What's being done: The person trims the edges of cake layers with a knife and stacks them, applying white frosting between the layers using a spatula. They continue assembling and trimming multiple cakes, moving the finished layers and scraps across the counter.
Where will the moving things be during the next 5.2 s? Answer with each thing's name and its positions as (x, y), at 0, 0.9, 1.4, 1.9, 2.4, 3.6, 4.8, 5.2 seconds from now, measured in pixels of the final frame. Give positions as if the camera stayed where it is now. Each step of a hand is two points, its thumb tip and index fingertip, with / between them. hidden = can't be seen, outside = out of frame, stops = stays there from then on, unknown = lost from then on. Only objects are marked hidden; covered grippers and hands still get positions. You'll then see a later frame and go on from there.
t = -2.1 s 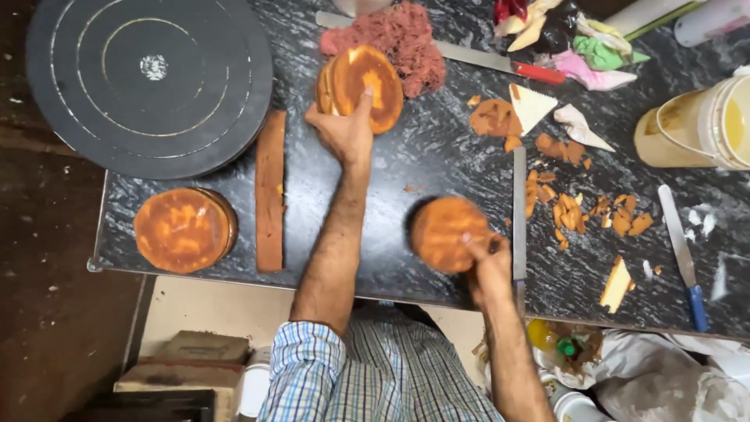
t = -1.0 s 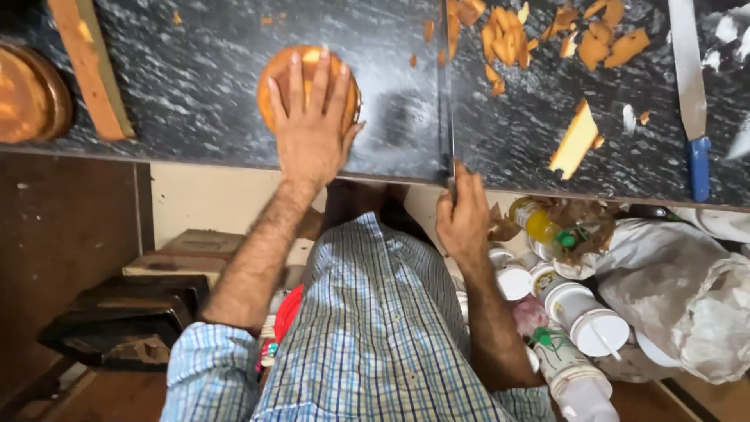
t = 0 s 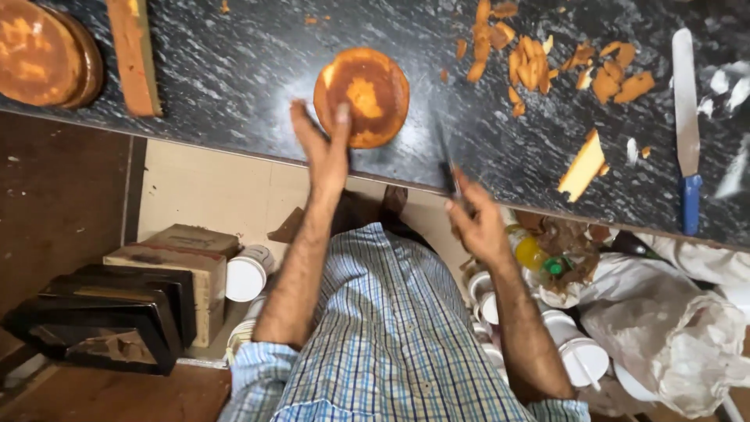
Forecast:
round cake with dark top and pale center: (362, 97) (381, 89) (379, 85) (383, 84) (382, 86) (389, 88) (419, 77) (374, 54)
long knife with dark handle: (444, 147) (435, 117) (434, 118) (422, 117) (427, 104) (391, 123) (501, 117) (423, 151)
pile of brown cake trimmings: (545, 61) (545, 61) (545, 61) (545, 61) (545, 61) (545, 61) (560, 68) (572, 70)
left hand: (344, 114)/(298, 101) (357, 80)/(346, 49) (369, 70)/(349, 45) (374, 67)/(352, 43) (354, 65)/(347, 46) (345, 64)/(347, 51) (409, 74)/(397, 39) (384, 102)/(373, 27)
right hand: (444, 205)/(449, 171) (445, 181)/(436, 194) (439, 167)/(430, 182) (430, 169)/(423, 184) (432, 158)/(426, 175) (402, 171)/(398, 188) (489, 212)/(503, 188) (433, 215)/(443, 182)

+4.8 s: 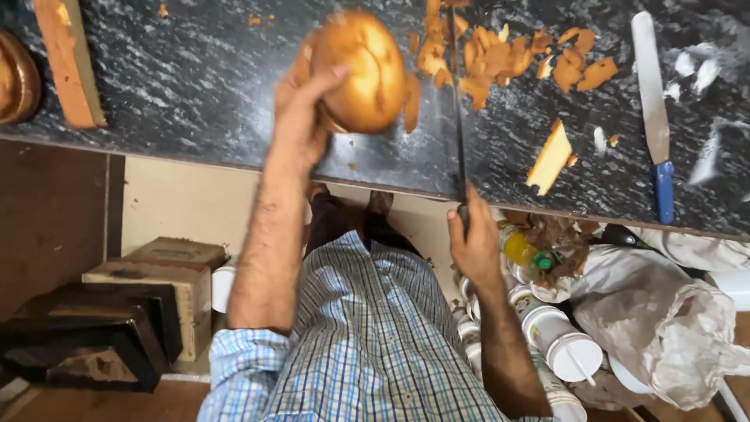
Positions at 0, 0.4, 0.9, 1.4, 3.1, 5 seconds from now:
round cake with dark top and pale center: (355, 73) (296, 50) (337, 78) (343, 81) hidden hidden
long knife with dark handle: (457, 111) (383, 150) (450, 100) (398, 132) (390, 160) (373, 155)
pile of brown cake trimmings: (504, 56) (508, 57) (512, 52) (485, 105) stops
left hand: (341, 70)/(331, 34) (318, 101)/(287, 21) (372, 86)/(340, 23) (367, 58)/(336, 22) unknown
right hand: (449, 211)/(463, 185) (394, 217)/(402, 182) (442, 189)/(451, 166) (397, 195)/(410, 165) (398, 228)/(408, 199) (384, 220)/(393, 188)

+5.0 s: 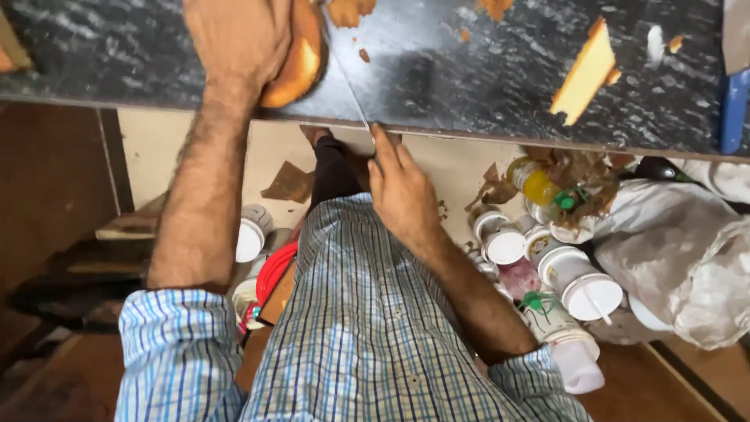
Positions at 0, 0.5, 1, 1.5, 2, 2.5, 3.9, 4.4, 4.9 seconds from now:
round cake with dark top and pale center: hidden (271, 42) (261, 56) (251, 52) (244, 46) (242, 50) outside outside outside
long knife with dark handle: (349, 84) (348, 88) (342, 105) (337, 109) (340, 123) (343, 127) outside stops
right hand: (372, 166)/(380, 127) (371, 170)/(378, 132) (370, 191)/(375, 153) (377, 207)/(380, 170) (378, 219)/(382, 179) (382, 222)/(384, 183) outside outside outside

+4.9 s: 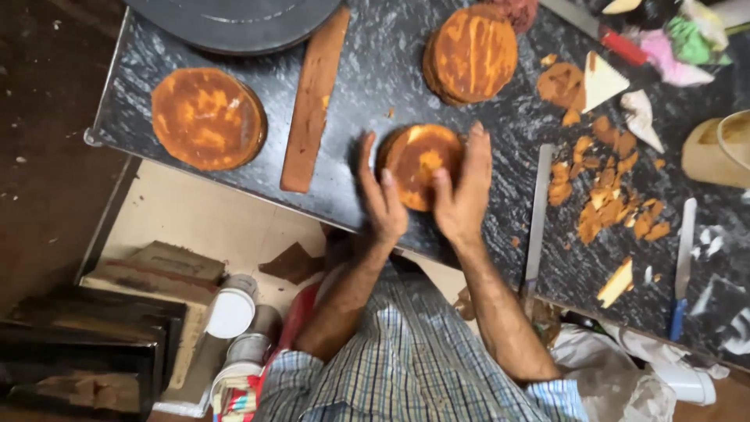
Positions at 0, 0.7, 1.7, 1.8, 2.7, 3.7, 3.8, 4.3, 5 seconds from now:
round cake with dark top and pale center: (423, 166) (439, 172) (466, 45) (461, 37) stops
round cake with streaked orange top: (471, 55) (459, 49) outside stops
crumpled pink cloth: (516, 12) (516, 12) (516, 12) (516, 12) (516, 12) (516, 12) (516, 12) (516, 12) (470, 121)
pile of brown cake trimmings: (605, 193) (605, 193) (605, 193) (605, 193) (605, 193) (583, 187) stops
left hand: (386, 172)/(369, 141) (438, 173)/(363, 151) (355, 125)/(314, 72) (330, 120)/(305, 73) (563, 218)/(569, 180) (472, 329)/(451, 306) (461, 335)/(441, 313) (440, 322)/(424, 294) (437, 137)/(423, 83)
right hand: (441, 169)/(474, 134) (467, 43)/(465, 45) (471, 60)/(506, 55) (481, 119)/(532, 99) (626, 288)/(662, 289) (591, 142)/(611, 120) (599, 124)/(627, 107) (557, 33)/(565, 2) (503, 93)/(496, 91)

